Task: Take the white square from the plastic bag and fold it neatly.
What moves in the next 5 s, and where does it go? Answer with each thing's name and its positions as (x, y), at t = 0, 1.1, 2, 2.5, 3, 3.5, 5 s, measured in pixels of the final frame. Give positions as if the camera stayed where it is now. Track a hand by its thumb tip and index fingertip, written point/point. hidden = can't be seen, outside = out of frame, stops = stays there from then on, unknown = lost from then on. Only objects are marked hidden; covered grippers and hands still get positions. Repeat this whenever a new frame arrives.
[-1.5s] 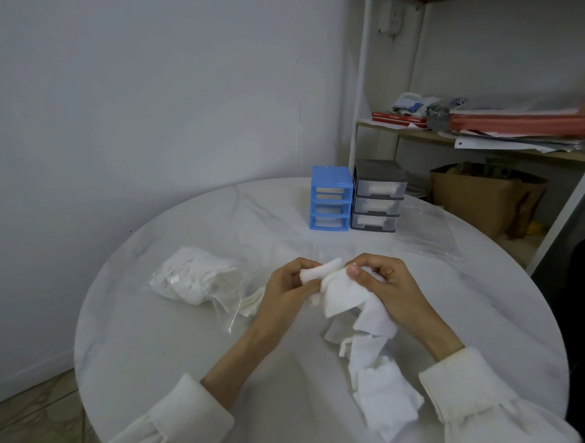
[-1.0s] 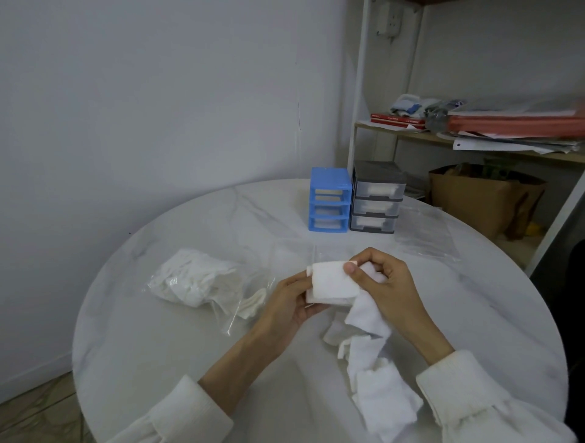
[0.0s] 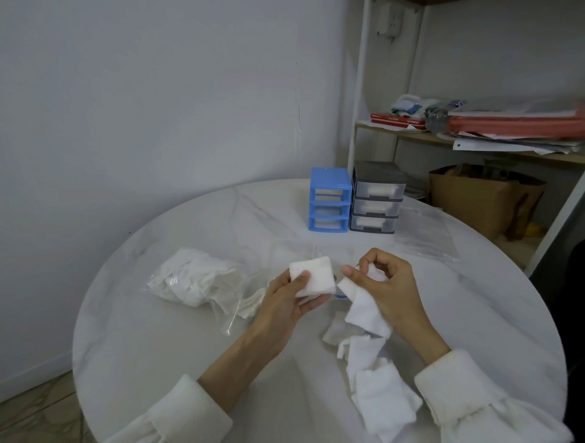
stack of white cotton squares: (315, 278) (327, 295) (316, 285) (326, 276) (328, 280) (324, 282) (299, 252)
left hand: (309, 272)/(319, 265) (306, 266)/(333, 272) (304, 268)/(315, 263) (307, 270)/(319, 260) (313, 277)/(328, 265) (304, 264)/(328, 264) (288, 241)/(294, 235)
right hand: (342, 267)/(362, 276) (326, 282)/(338, 273) (321, 294)/(331, 261) (345, 266)/(352, 250) (340, 272)/(340, 263) (333, 282)/(334, 270) (308, 252)/(310, 243)

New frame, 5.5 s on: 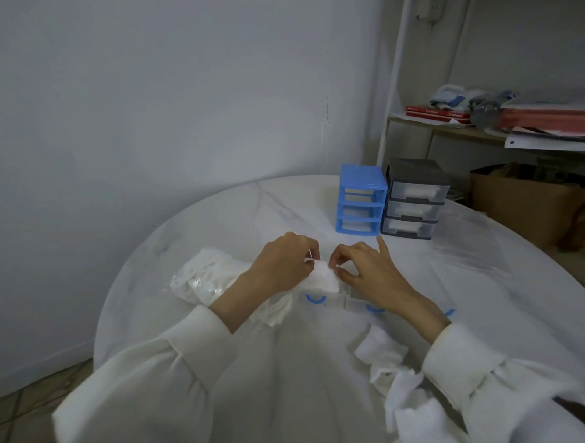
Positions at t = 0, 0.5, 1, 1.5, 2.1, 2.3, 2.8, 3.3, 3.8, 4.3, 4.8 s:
bunch of white cotton squares: (389, 364) (389, 364) (389, 364) (384, 378) (386, 342) (390, 308) (374, 256) (368, 270) (366, 272) (374, 270) (377, 274)
left hand: (309, 257)/(316, 255) (310, 266)/(318, 264) (349, 281)/(361, 284) (386, 347)/(372, 325) (367, 312)/(360, 315) (355, 273)/(348, 272) (353, 261)/(358, 256) (344, 256)/(363, 260) (338, 256)/(351, 260) (338, 263)/(356, 266) (341, 279)/(357, 289)
right hand: (335, 264)/(330, 263) (328, 273)/(320, 272) (374, 307)/(362, 309) (401, 401)/(387, 364) (400, 357)/(394, 345) (404, 328)/(407, 319) (389, 261)/(393, 251) (381, 281)/(374, 276) (385, 276)/(373, 273) (397, 265)/(397, 257) (394, 261)/(390, 264)

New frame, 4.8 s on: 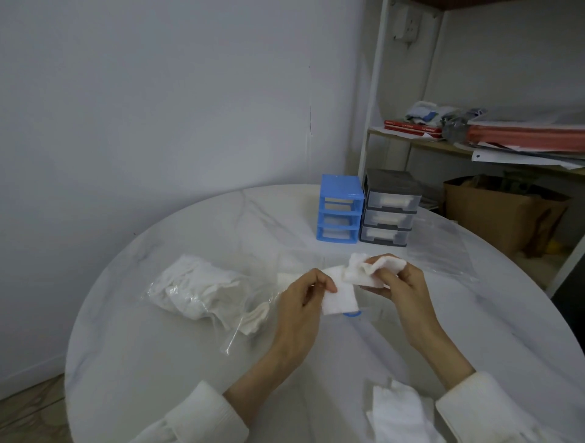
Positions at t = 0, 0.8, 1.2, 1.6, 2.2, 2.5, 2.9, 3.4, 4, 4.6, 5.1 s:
bunch of white cotton squares: (352, 279) (354, 268) (356, 280) (356, 290) (356, 285) (355, 276) (347, 280) (346, 282) (348, 285) (347, 289) (338, 284)
left hand: (318, 285)/(332, 294) (334, 281)/(321, 258) (325, 281)/(343, 280) (332, 283)/(349, 273) (335, 292)/(340, 272) (326, 289)/(348, 292) (333, 289)/(339, 273) (330, 287)/(328, 257) (325, 281)/(338, 260) (338, 284)/(336, 260) (327, 272)/(320, 251)
right hand: (368, 267)/(363, 269) (378, 256)/(371, 250) (361, 268)/(358, 272) (358, 282)/(348, 280) (357, 270)/(350, 264) (370, 260)/(363, 273) (359, 272)/(358, 267) (344, 271)/(352, 273) (341, 277)/(352, 277) (342, 276)/(346, 274) (348, 283)/(360, 274)

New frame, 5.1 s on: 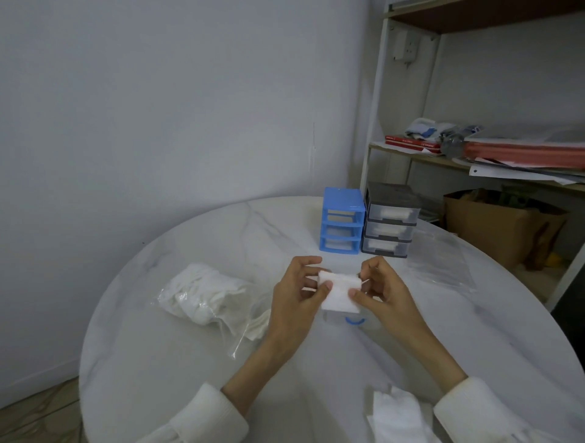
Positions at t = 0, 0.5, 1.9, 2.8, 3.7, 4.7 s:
bunch of white cotton squares: (339, 291) (314, 263) (303, 278) (300, 273) stops
pile of white cotton squares: (399, 417) (399, 417) (399, 417) (399, 417) (394, 369) (358, 279)
left hand: (328, 280)/(322, 260) (295, 252)/(308, 251) (290, 272)/(299, 268) (357, 352)/(364, 349) (386, 374)/(378, 366) (345, 284)/(336, 273)
right hand: (348, 291)/(359, 282) (325, 260)/(328, 258) (308, 266)/(306, 261) (379, 341)/(367, 344) (401, 374)/(406, 363) (366, 266)/(357, 266)

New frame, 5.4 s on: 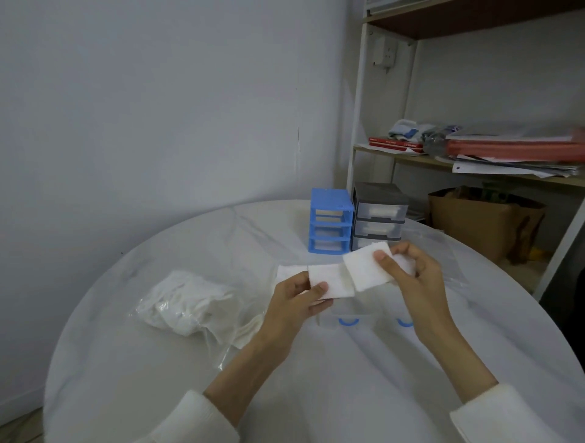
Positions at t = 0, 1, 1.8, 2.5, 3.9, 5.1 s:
pile of white cotton squares: (352, 274) (344, 286) (351, 284) (345, 296) (292, 262) (283, 278)
left hand: (326, 284)/(332, 274) (323, 277)/(340, 278) (328, 296)/(333, 287) (326, 285)/(335, 286) (268, 254)/(281, 249) (231, 265)/(251, 263)
right hand: (376, 251)/(386, 257) (343, 277)/(357, 283) (363, 266)/(382, 249) (336, 288)/(350, 275) (304, 250)/(304, 248) (292, 286)/(278, 291)

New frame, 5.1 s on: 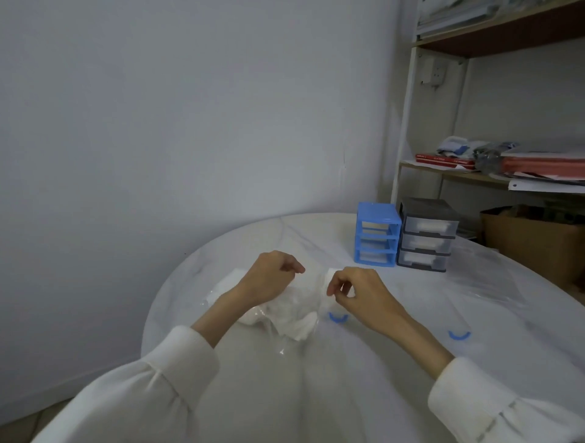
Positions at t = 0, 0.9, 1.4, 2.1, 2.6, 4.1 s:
clear plastic bag of cotton squares: (263, 306) (248, 310) (250, 309) (253, 311) (253, 314) (270, 319)
wad of white cotton squares: hidden hidden hidden hidden (274, 311) (335, 342)
left hand: (286, 267)/(303, 267) (252, 312)/(275, 285) (256, 316)/(276, 286) (259, 324)/(282, 279) (261, 324)/(278, 281) (273, 323)/(292, 288)
right hand: (341, 291)/(328, 294) (299, 322)/(292, 302) (289, 317)/(283, 294) (280, 333)/(291, 282) (282, 322)/(273, 305) (333, 343)/(318, 332)

